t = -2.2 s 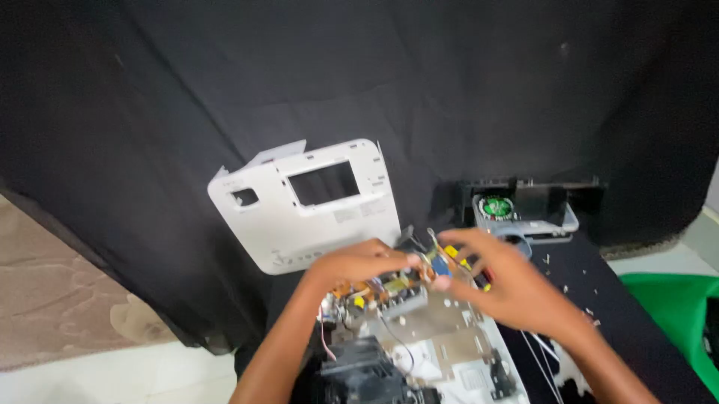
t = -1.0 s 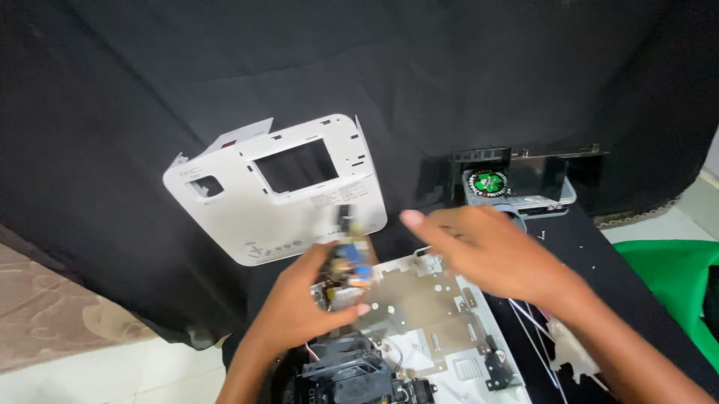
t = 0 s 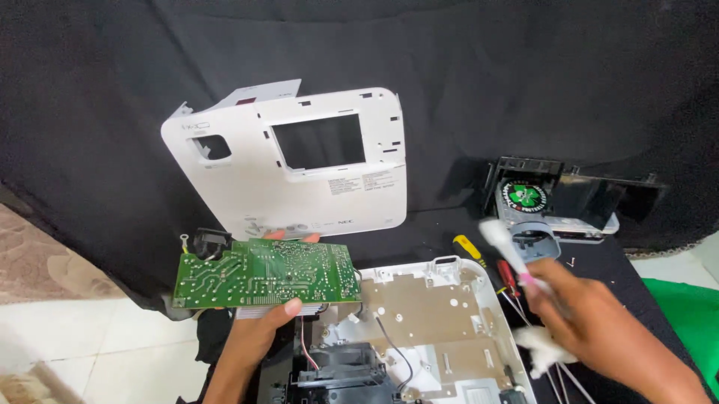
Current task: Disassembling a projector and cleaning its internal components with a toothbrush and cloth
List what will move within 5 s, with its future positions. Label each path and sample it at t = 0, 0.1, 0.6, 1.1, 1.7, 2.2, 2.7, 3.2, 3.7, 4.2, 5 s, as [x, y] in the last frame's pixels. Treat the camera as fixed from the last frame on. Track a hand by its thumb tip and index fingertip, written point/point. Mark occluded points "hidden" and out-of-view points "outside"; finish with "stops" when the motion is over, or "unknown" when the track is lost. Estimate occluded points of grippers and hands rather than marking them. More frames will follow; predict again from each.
pink and white toothbrush: [525, 275] [486, 280] [471, 297] [479, 297] [473, 280] [476, 285] [469, 292] [486, 300] [496, 297] [510, 302] [508, 297]
white cloth scrap: [541, 348] [522, 327] [526, 344] [530, 361] [505, 337] [505, 344] [503, 341] [521, 346] [542, 361] [553, 366] [553, 374]
left hand: [299, 299]/[284, 237] [297, 296]/[281, 237] [306, 298]/[287, 237] [306, 297]/[286, 235] [311, 295]/[287, 232] [313, 292]/[290, 231] [312, 294]/[288, 232] [315, 296]/[309, 278] [314, 298]/[291, 235] stops
right hand: [528, 299]/[528, 295] [498, 293]/[480, 275] [486, 309]/[470, 302] [490, 311]/[479, 299] [504, 295]/[479, 274] [498, 305]/[481, 285] [491, 309]/[463, 287] [508, 313]/[482, 298] [514, 310]/[501, 297] [531, 317]/[513, 306] [530, 312]/[511, 300]

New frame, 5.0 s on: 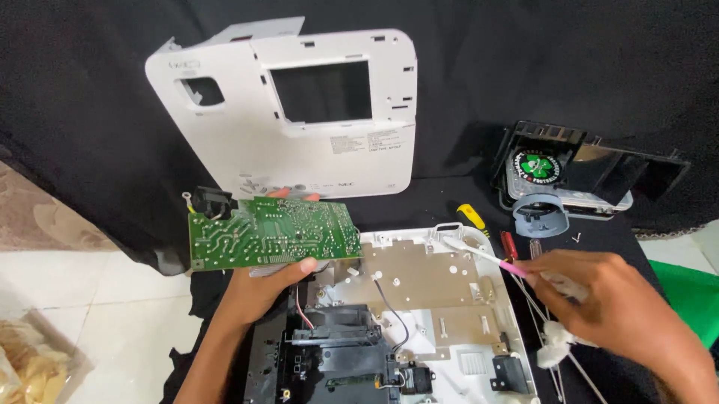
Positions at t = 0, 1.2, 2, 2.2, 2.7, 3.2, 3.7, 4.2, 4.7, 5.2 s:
pink and white toothbrush: [509, 267] [423, 251] [429, 246] [436, 249] [436, 247] [420, 249] [429, 254] [426, 250] [441, 245] [464, 240]
right hand: [530, 283]/[512, 270] [449, 259]/[431, 252] [460, 260]/[439, 245] [468, 267]/[443, 251] [466, 259]/[441, 242] [450, 272]/[428, 247] [450, 268]/[427, 245] [452, 274]/[433, 249] [480, 269]/[452, 244] [487, 251]/[465, 233]

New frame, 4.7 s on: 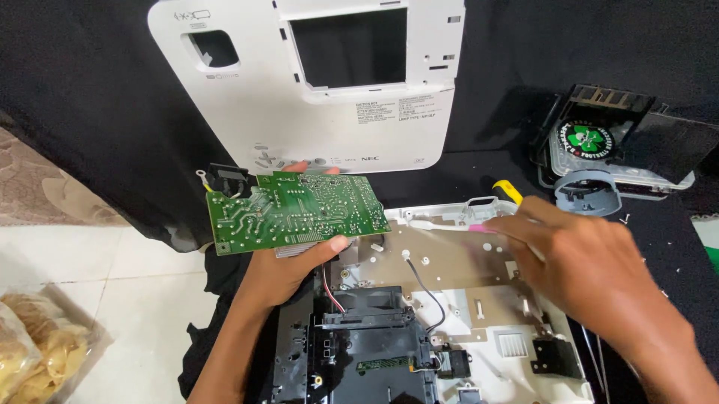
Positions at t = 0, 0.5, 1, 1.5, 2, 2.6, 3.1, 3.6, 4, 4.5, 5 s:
pink and white toothbrush: [476, 228] [503, 223] [512, 235] [538, 241] [524, 242] [535, 236] [540, 228] [538, 227] [540, 237] [555, 235] [578, 257]
white cloth scrap: hidden hidden hidden [580, 307] [579, 309] [576, 313] [595, 314] [590, 307] [588, 305] [602, 300] [642, 321]
right hand: [519, 254]/[489, 227] [530, 235]/[504, 215] [539, 252]/[526, 237] [565, 256]/[552, 235] [537, 257]/[536, 237] [569, 249]/[547, 224] [563, 242]/[546, 227] [569, 247]/[547, 229] [567, 248]/[545, 237] [600, 246]/[584, 249] [616, 261]/[612, 276]

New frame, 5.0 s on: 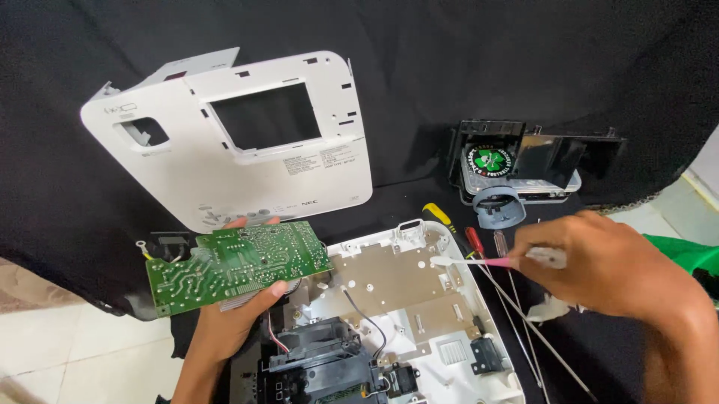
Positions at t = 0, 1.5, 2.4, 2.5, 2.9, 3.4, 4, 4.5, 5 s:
pink and white toothbrush: [494, 261] [391, 268] [382, 260] [382, 267] [375, 261] [379, 253] [398, 261] stops
right hand: [522, 260]/[523, 273] [407, 281]/[398, 266] [392, 271]/[390, 262] [401, 272]/[393, 272] [391, 268]/[378, 263] [406, 266]/[377, 250] [425, 287]/[406, 260] [442, 292]/[398, 260] [438, 300]/[406, 261]

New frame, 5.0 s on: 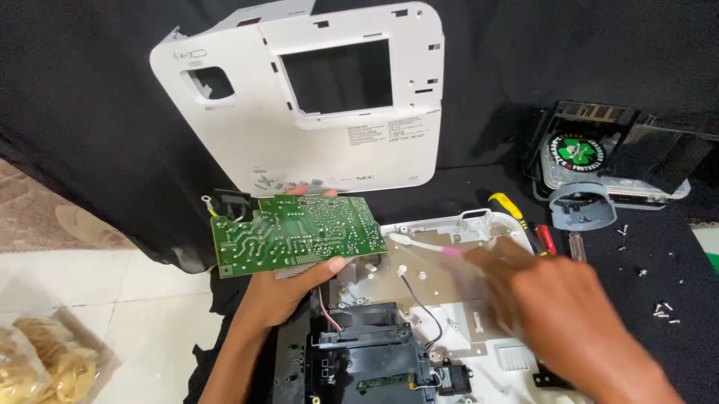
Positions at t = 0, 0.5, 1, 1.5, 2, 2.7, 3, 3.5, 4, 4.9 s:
pink and white toothbrush: [452, 251] [463, 248] [459, 244] [498, 239] [506, 240] [528, 248] [540, 250] [559, 253] [560, 257] [587, 241]
white cloth scrap: hidden hidden hidden [589, 338] [584, 327] [595, 350] [590, 328] [602, 319] [614, 330] [637, 309]
right hand: [495, 301]/[464, 254] [506, 275]/[466, 241] [500, 270]/[464, 238] [536, 255]/[515, 240] [537, 256]/[514, 236] [579, 273]/[545, 248] [585, 268]/[553, 248] [594, 264]/[572, 251] [605, 272]/[579, 256] [628, 258]/[594, 240]

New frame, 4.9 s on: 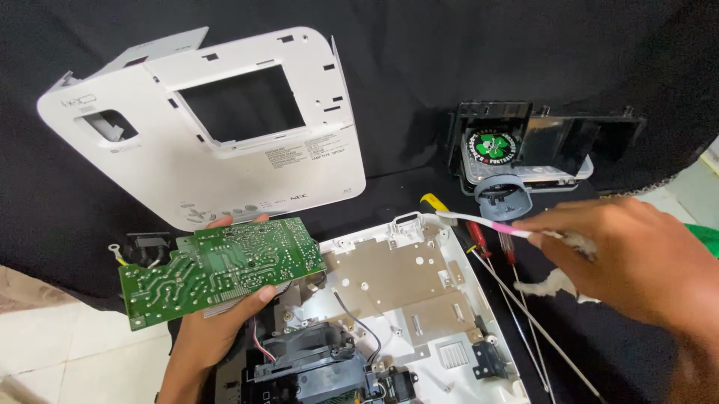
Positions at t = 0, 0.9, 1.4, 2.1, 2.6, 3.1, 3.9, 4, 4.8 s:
pink and white toothbrush: [508, 229] [507, 224] [495, 219] [506, 220] [500, 219] [529, 235] [550, 254] [545, 253] [558, 272]
white cloth scrap: [556, 286] [557, 276] [539, 270] [560, 277] [569, 291] [618, 301] [623, 297] [630, 302] [633, 314]
right hand: [543, 240]/[514, 226] [550, 231]/[517, 217] [531, 227]/[503, 213] [545, 228]/[507, 216] [529, 229]/[504, 216] [559, 246]/[531, 237] [581, 261]/[559, 250] [573, 254]/[547, 251] [594, 274]/[565, 263]

